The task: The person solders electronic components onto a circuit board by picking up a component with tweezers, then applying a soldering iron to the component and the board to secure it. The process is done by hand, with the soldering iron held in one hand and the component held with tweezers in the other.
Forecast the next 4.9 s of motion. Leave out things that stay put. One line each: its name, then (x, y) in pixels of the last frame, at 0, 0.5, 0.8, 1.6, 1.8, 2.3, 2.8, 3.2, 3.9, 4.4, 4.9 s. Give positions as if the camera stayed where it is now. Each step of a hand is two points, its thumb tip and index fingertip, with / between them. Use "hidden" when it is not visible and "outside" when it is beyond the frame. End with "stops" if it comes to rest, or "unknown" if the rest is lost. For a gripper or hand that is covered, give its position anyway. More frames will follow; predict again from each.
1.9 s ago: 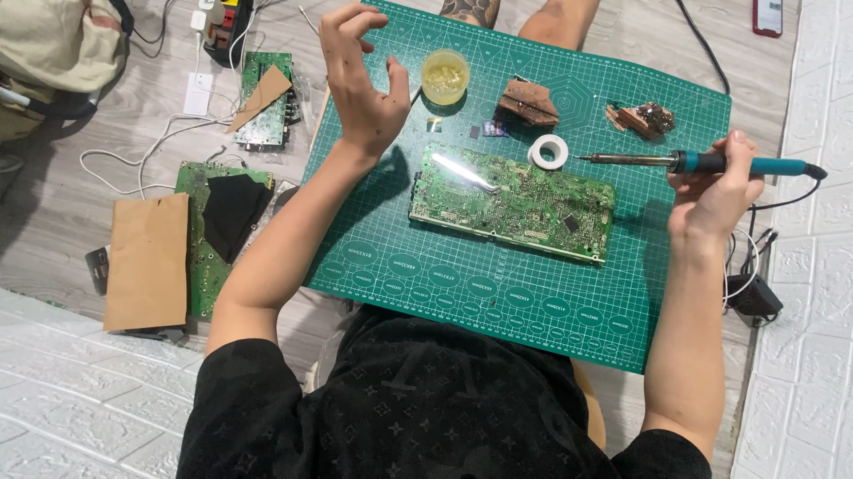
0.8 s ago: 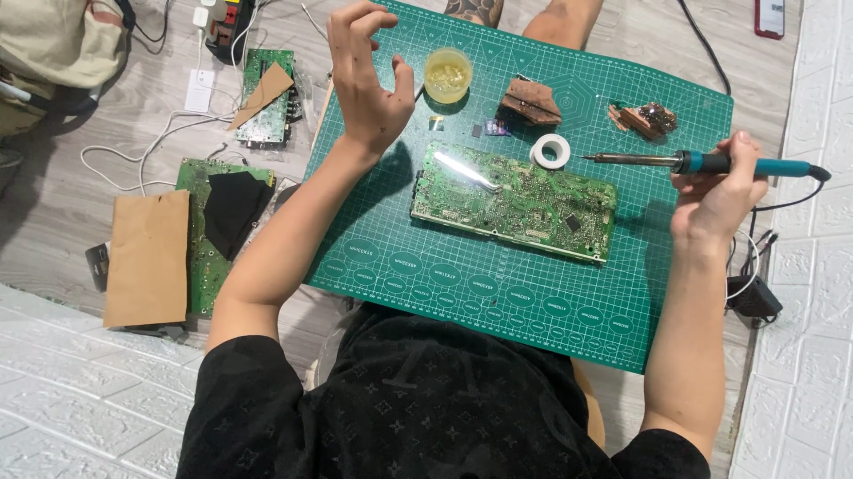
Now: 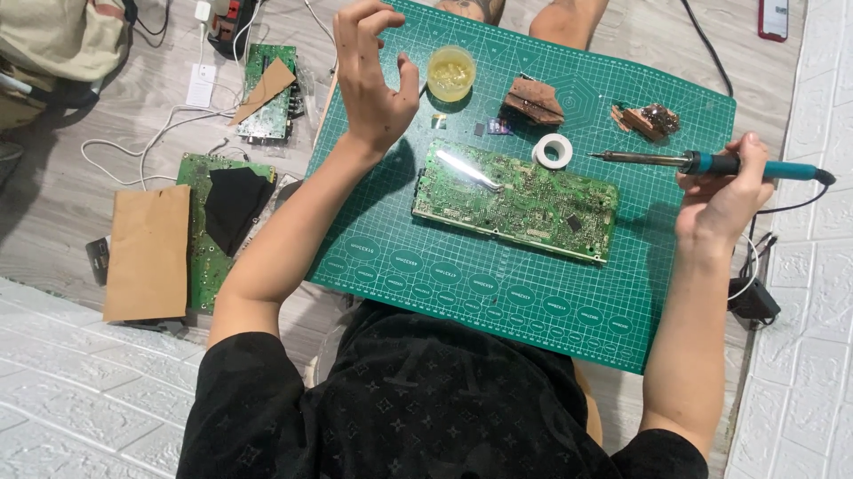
left hand: (403, 56)/(402, 20) (404, 58)/(406, 22) (406, 61)/(408, 26) (406, 61)/(409, 26) (406, 60)/(409, 24) (468, 116)/(484, 109) (480, 151)/(488, 146) (483, 152)/(486, 151) stops
right hand: (755, 137)/(738, 151) (759, 138)/(741, 151) (758, 137)/(740, 150) (760, 139)/(742, 151) (760, 139)/(743, 150) (747, 137)/(730, 152) (747, 138)/(731, 152) (744, 139)/(724, 153) (735, 141)/(718, 153) (742, 141)/(723, 153) (745, 139)/(728, 153)

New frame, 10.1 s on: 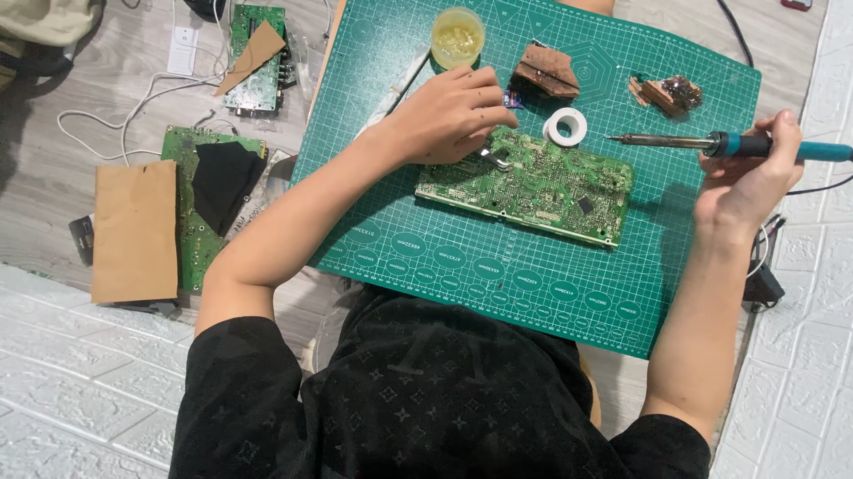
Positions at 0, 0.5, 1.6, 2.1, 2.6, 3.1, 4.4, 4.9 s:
teal-handled soldering iron: (736, 145) (735, 145) (735, 145) (720, 147) (664, 150) stops
left hand: (487, 129)/(507, 120) (487, 129)/(507, 120) (486, 127)/(507, 119) (481, 126)/(504, 122) (499, 128)/(509, 123) (508, 139)/(483, 132) (486, 133)/(502, 129) (485, 160)/(477, 148)
right hand: (789, 121)/(763, 131) (789, 121)/(762, 131) (791, 121)/(763, 131) (763, 117)/(740, 137) (697, 118)/(680, 132) stops

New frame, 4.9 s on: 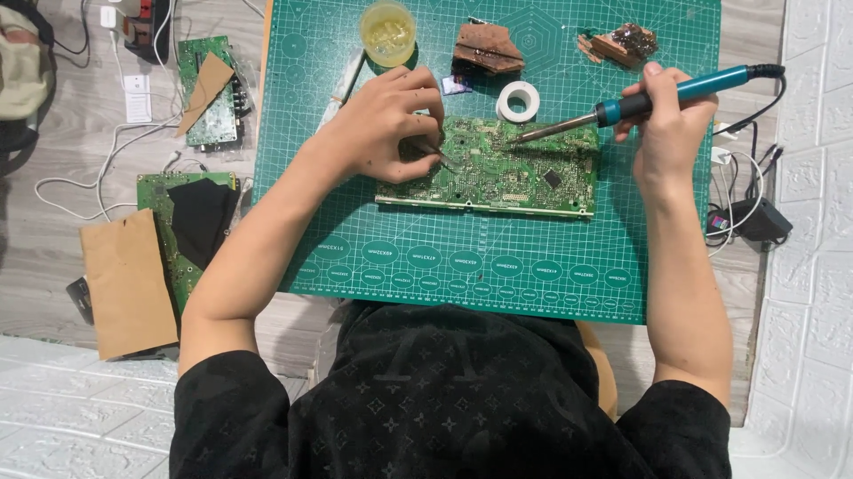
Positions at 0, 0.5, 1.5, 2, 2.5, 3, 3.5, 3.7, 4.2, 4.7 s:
teal-handled soldering iron: (622, 109) (583, 126) (599, 136) (620, 119) (654, 105) (644, 107) stops
left hand: (434, 154)/(424, 144) (437, 133)/(422, 132) (437, 116)/(429, 116) (434, 113)/(426, 115) (439, 116)/(423, 117) (436, 119)/(446, 106) (445, 137)/(461, 114) (448, 142)/(462, 117) (443, 227)/(481, 112) (425, 231)/(492, 112)
right hand: (652, 69)/(640, 88) (596, 111)/(591, 113) (624, 101)/(611, 111) (658, 76)/(640, 95) (708, 62)/(672, 90) (694, 63)/(660, 91) stops

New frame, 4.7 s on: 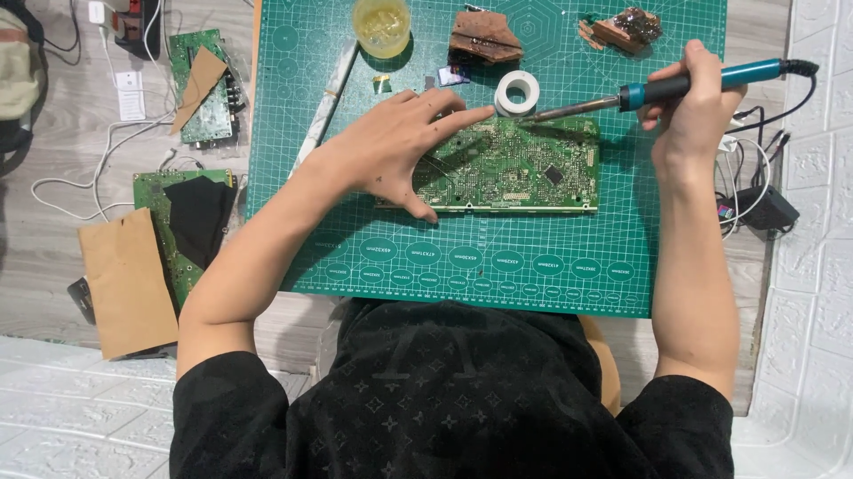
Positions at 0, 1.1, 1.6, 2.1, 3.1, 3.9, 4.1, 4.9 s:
teal-handled soldering iron: (648, 93) (647, 94) (647, 93) (644, 97) (636, 107) (629, 125) stops
left hand: (423, 227)/(489, 104) (425, 227)/(488, 100) (426, 227)/(488, 100) (426, 230)/(486, 104) (485, 172)/(502, 121) (464, 173)/(485, 156) (464, 171)/(481, 159) (478, 149)/(470, 152)
right hand: (698, 48)/(663, 81) (697, 49)/(662, 82) (695, 50)/(665, 81) (694, 51)/(661, 85) (686, 60)/(658, 89) (675, 84)/(646, 113) (676, 89)/(646, 116) (675, 94)/(647, 117)

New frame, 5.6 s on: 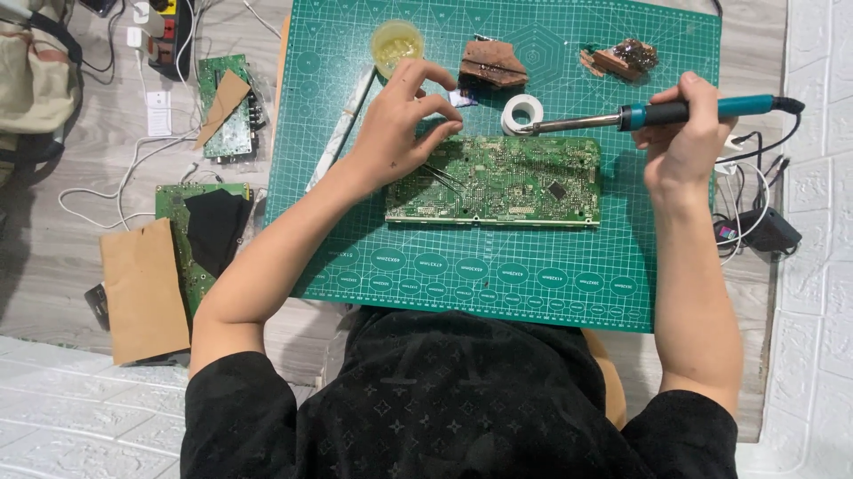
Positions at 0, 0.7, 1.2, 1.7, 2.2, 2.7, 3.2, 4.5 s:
teal-handled soldering iron: (648, 114) (646, 114) (646, 113) (648, 113) (648, 113) (649, 112) (650, 112) (740, 84)
left hand: (460, 119)/(449, 122) (457, 117)/(442, 128) (456, 115)/(438, 131) (454, 118)/(439, 138) (453, 117)/(443, 138) (456, 120)/(431, 144) (454, 113)/(431, 139) (429, 226)/(394, 134)
right hand: (693, 77)/(664, 102) (693, 76)/(663, 99) (691, 76)/(663, 98) (692, 76)/(665, 98) (693, 76)/(665, 98) (695, 76)/(665, 99) (695, 76)/(665, 99) (803, 57)/(766, 76)

